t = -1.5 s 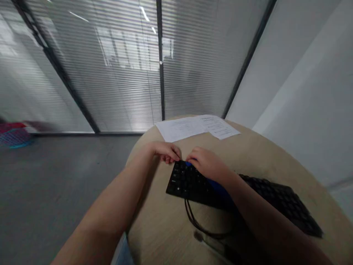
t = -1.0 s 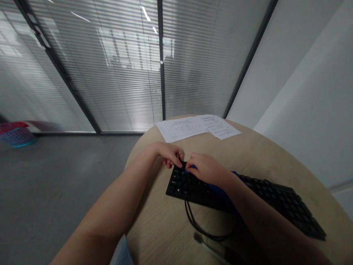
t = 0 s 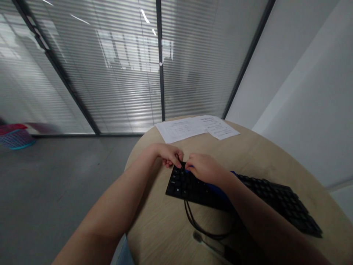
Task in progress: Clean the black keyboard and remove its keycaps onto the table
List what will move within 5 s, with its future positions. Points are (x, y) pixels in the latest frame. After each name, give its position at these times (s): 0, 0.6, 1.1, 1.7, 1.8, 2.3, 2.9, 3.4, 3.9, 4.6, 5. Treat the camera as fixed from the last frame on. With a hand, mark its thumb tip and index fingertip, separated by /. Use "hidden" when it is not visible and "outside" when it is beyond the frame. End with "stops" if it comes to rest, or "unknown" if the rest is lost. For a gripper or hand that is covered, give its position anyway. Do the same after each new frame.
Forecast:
blue cleaning cloth: (218, 191) (221, 192) (223, 193) (223, 194) (223, 194) (242, 199) (229, 198) (228, 199) (227, 198) (229, 199) (229, 200)
left hand: (181, 170)/(179, 164) (181, 170)/(180, 164) (181, 169)/(180, 164) (181, 169)/(179, 165) (181, 169)/(179, 164) (186, 163)/(180, 162) (191, 168)/(190, 165) stops
right hand: (189, 168)/(186, 171) (193, 168)/(191, 171) (193, 170)/(191, 172) (192, 170)/(189, 173) (193, 169)/(190, 172) (206, 154)/(202, 157) (199, 172)/(196, 173) (200, 172)/(196, 173) (202, 170)/(197, 168) (200, 172)/(195, 173) (202, 171)/(196, 173)

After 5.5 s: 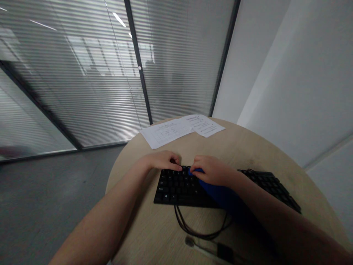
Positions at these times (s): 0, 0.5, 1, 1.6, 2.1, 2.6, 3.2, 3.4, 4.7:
blue cleaning cloth: (225, 198) (224, 200) (224, 200) (226, 200) (226, 199) (227, 199) (227, 198) (233, 198) (238, 199)
left hand: (181, 171)/(177, 169) (184, 174)/(179, 170) (184, 173)/(179, 169) (184, 173)/(178, 169) (189, 173)/(181, 169) stops
right hand: (194, 174)/(191, 175) (192, 172)/(190, 176) (191, 173)/(190, 176) (193, 172)/(192, 175) (196, 172)/(196, 175) (195, 174)/(195, 178) (197, 171)/(197, 175) (201, 167)/(200, 170) (210, 165)/(209, 168)

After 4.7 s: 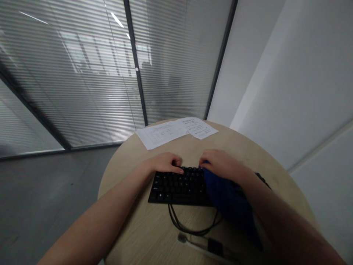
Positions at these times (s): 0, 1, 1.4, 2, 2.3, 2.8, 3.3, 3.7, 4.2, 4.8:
blue cleaning cloth: (228, 197) (230, 207) (233, 206) (249, 207) (245, 214) (245, 214) (247, 216) (247, 215) (247, 208) (248, 213)
left hand: (183, 173)/(176, 170) (184, 173)/(176, 169) (183, 173)/(176, 170) (186, 169)/(179, 168) (190, 171)/(183, 169) stops
right hand: (204, 166)/(202, 169) (201, 174)/(200, 177) (203, 175)/(200, 178) (224, 166)/(221, 169) (205, 175)/(202, 175) (207, 178)/(203, 179) (206, 177)/(204, 180) (205, 177)/(205, 181) (214, 168)/(210, 170) (209, 174)/(208, 178)

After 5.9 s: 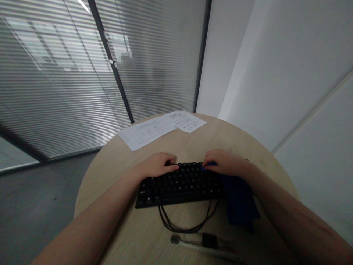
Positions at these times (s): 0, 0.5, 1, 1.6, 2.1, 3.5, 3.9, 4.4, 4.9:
right hand: (206, 168)/(203, 170) (204, 168)/(202, 169) (203, 167)/(202, 165) (210, 165)/(206, 161) (208, 165)/(202, 159) (210, 169)/(194, 155) (210, 169)/(194, 154) (209, 169)/(194, 150) (208, 168)/(195, 146)

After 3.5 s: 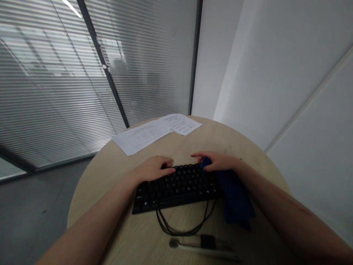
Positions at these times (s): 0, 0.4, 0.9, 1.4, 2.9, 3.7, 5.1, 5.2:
blue cleaning cloth: (235, 194) (235, 194) (236, 194) (236, 194) (246, 194) (244, 199) (243, 193) (243, 195)
right hand: (206, 170)/(191, 157) (206, 170)/(191, 156) (205, 170)/(191, 152) (205, 170)/(192, 148) (223, 164)/(209, 154) (208, 169)/(199, 153) (214, 156)/(209, 150) (217, 156)/(216, 153)

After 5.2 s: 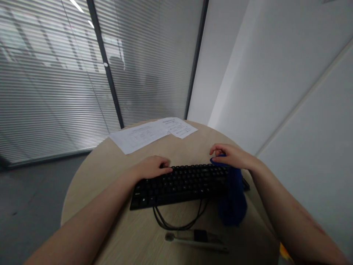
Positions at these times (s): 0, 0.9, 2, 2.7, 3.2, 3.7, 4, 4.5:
right hand: (212, 159)/(211, 156) (214, 169)/(212, 171) (218, 166)/(217, 170) (219, 169)/(216, 171) (218, 169)/(214, 171) (218, 169)/(216, 172) (219, 168)/(215, 171) (224, 165)/(221, 167)

